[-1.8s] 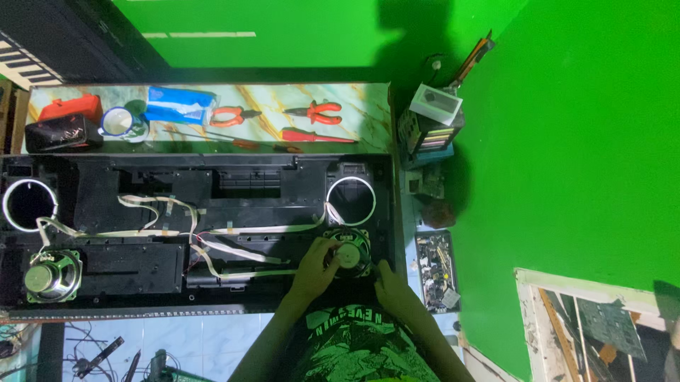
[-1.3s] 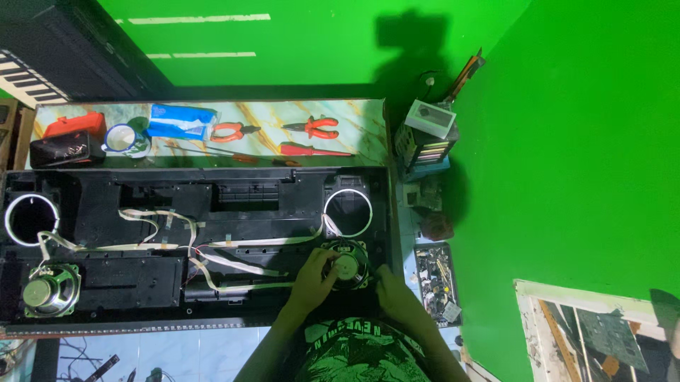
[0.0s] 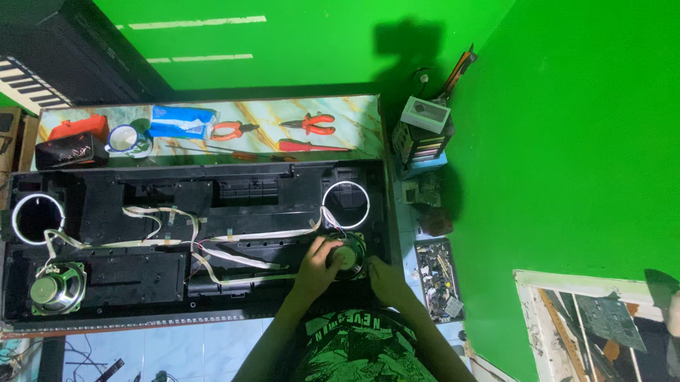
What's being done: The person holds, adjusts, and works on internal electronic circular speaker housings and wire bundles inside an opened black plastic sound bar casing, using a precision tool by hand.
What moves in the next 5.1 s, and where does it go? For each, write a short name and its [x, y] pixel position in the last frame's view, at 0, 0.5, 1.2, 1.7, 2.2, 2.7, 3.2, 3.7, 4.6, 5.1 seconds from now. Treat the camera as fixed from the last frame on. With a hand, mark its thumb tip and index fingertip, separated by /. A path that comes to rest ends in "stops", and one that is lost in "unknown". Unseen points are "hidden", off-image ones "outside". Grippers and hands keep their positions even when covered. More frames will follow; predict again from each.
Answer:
teal toothbrush: [367, 263] [373, 262] [378, 252] [382, 231] [379, 212] [372, 209] [374, 204] [376, 203] [375, 213] [376, 213]
left hand: [340, 260]/[340, 243] [341, 257]/[338, 243] [342, 239]/[342, 227] [354, 229]/[353, 219] [355, 225]/[352, 217] [350, 217]/[345, 212] stops
right hand: [371, 267]/[370, 266] [379, 266]/[378, 269] [391, 259]/[390, 258] [394, 233]/[392, 225] [393, 215]/[388, 209] [386, 213]/[381, 205] [389, 207]/[384, 200] [389, 207]/[384, 201] [387, 214]/[383, 207] [387, 216]/[385, 212]

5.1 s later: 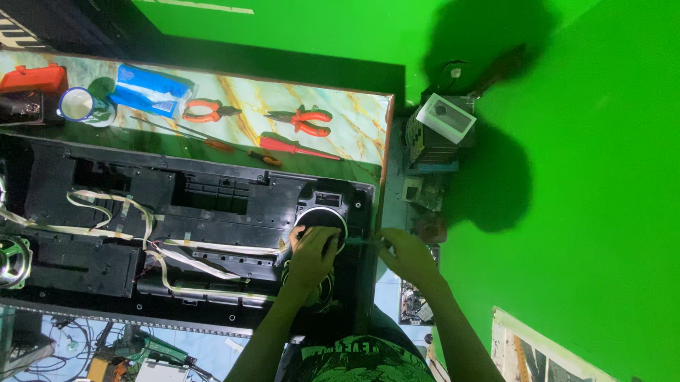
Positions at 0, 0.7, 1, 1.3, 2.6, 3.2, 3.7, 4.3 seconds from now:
teal toothbrush: [368, 242] [375, 226] [368, 242] [369, 243] [372, 228] [369, 215] [371, 207] [375, 200]
left hand: [336, 240]/[337, 233] [338, 240]/[339, 234] [337, 240]/[340, 234] [336, 240]/[339, 233] [340, 243]/[341, 234] [340, 235]/[336, 221] [338, 231]/[333, 214] [336, 228]/[331, 210]
right hand: [379, 249]/[378, 242] [388, 238]/[388, 226] [381, 248]/[379, 236] [379, 250]/[380, 239] [382, 236]/[381, 227] [380, 221]/[378, 216] [385, 213]/[382, 207] [390, 210]/[388, 202]

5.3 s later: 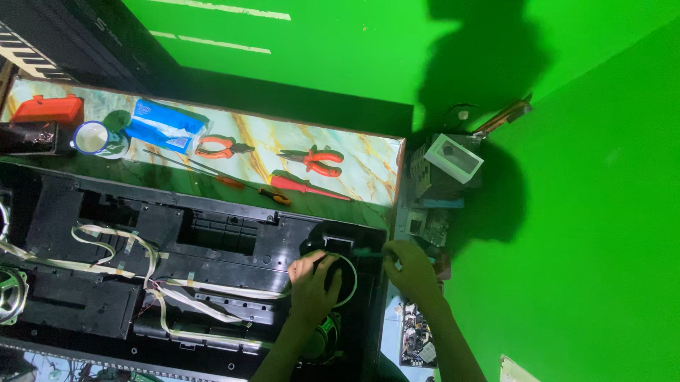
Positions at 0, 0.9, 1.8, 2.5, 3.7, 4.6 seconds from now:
teal toothbrush: [373, 255] [378, 245] [363, 249] [357, 246] [341, 247] [352, 246]
left hand: [339, 271]/[333, 255] [338, 271]/[332, 255] [330, 266]/[327, 252] [331, 262]/[328, 248] [329, 260]/[316, 237] [329, 261]/[317, 238]
right hand: [385, 260]/[384, 249] [391, 257]/[393, 244] [379, 259]/[376, 252] [375, 254]/[372, 244] [359, 258]/[356, 250] [369, 253]/[369, 245]

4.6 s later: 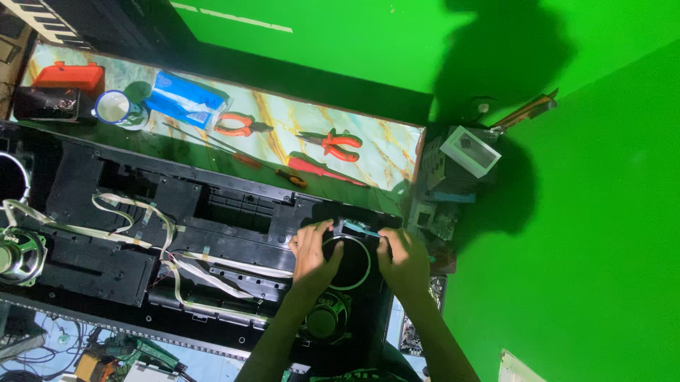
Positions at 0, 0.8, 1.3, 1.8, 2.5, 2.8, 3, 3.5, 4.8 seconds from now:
teal toothbrush: [367, 231] [356, 224] [363, 223] [357, 220] [372, 217] [367, 225] [382, 227] [391, 232] [375, 229]
right hand: [383, 240]/[383, 231] [374, 229]/[373, 221] [379, 226]/[381, 218] [369, 216]/[371, 213] [387, 217]/[391, 214] [381, 226]/[387, 222] [395, 227]/[401, 223] [406, 236]/[410, 229] [391, 235]/[392, 230]

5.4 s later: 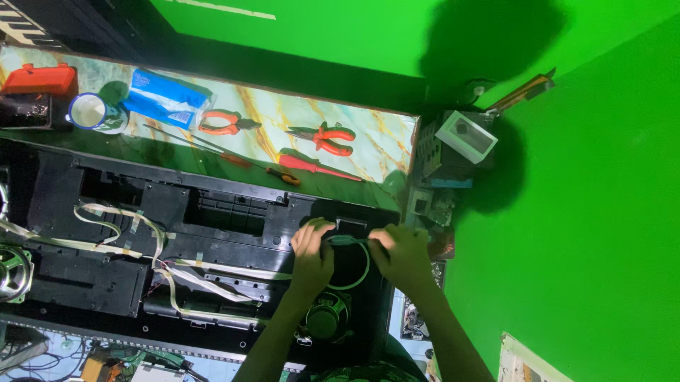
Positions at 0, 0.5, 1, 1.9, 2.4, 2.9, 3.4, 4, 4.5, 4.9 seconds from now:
teal toothbrush: [354, 241] [357, 241] [358, 238] [367, 246] [375, 245] [374, 246] [365, 241] [365, 240] [356, 241] [360, 245]
right hand: [373, 244]/[374, 239] [371, 245]/[376, 241] [369, 244]/[376, 240] [379, 253]/[383, 249] [387, 252]/[392, 248] [387, 254]/[391, 248] [381, 251]/[384, 245] [381, 248]/[385, 246] [371, 247]/[375, 244] [374, 255]/[379, 248]

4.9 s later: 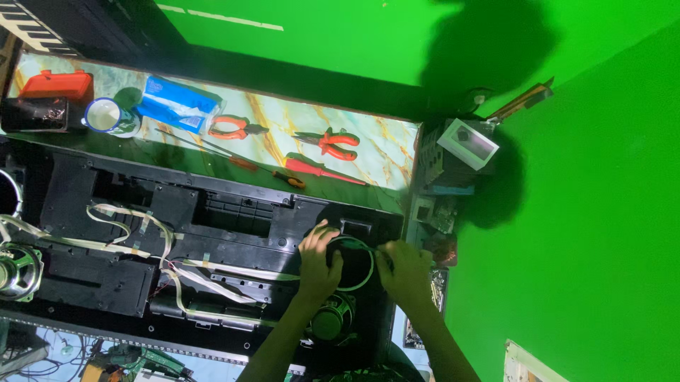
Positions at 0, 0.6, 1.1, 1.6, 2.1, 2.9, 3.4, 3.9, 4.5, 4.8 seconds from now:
teal toothbrush: [364, 247] [361, 243] [362, 246] [370, 250] [375, 257] [376, 247] [380, 249] [385, 243] stops
left hand: [336, 252]/[334, 232] [335, 251]/[333, 231] [334, 251]/[334, 231] [335, 251]/[334, 230] [335, 251]/[334, 230] [334, 250]/[332, 230] [334, 249]/[330, 229] [339, 250]/[335, 229] [344, 240]/[340, 221] [344, 242]/[339, 222]
right hand: [378, 257]/[382, 251] [376, 251]/[382, 254] [379, 256]/[383, 257] [382, 259]/[384, 254] [389, 263]/[394, 261] [390, 252]/[393, 253] [393, 253]/[397, 252] [399, 252]/[401, 244] [396, 252]/[397, 245] [399, 256]/[399, 253]

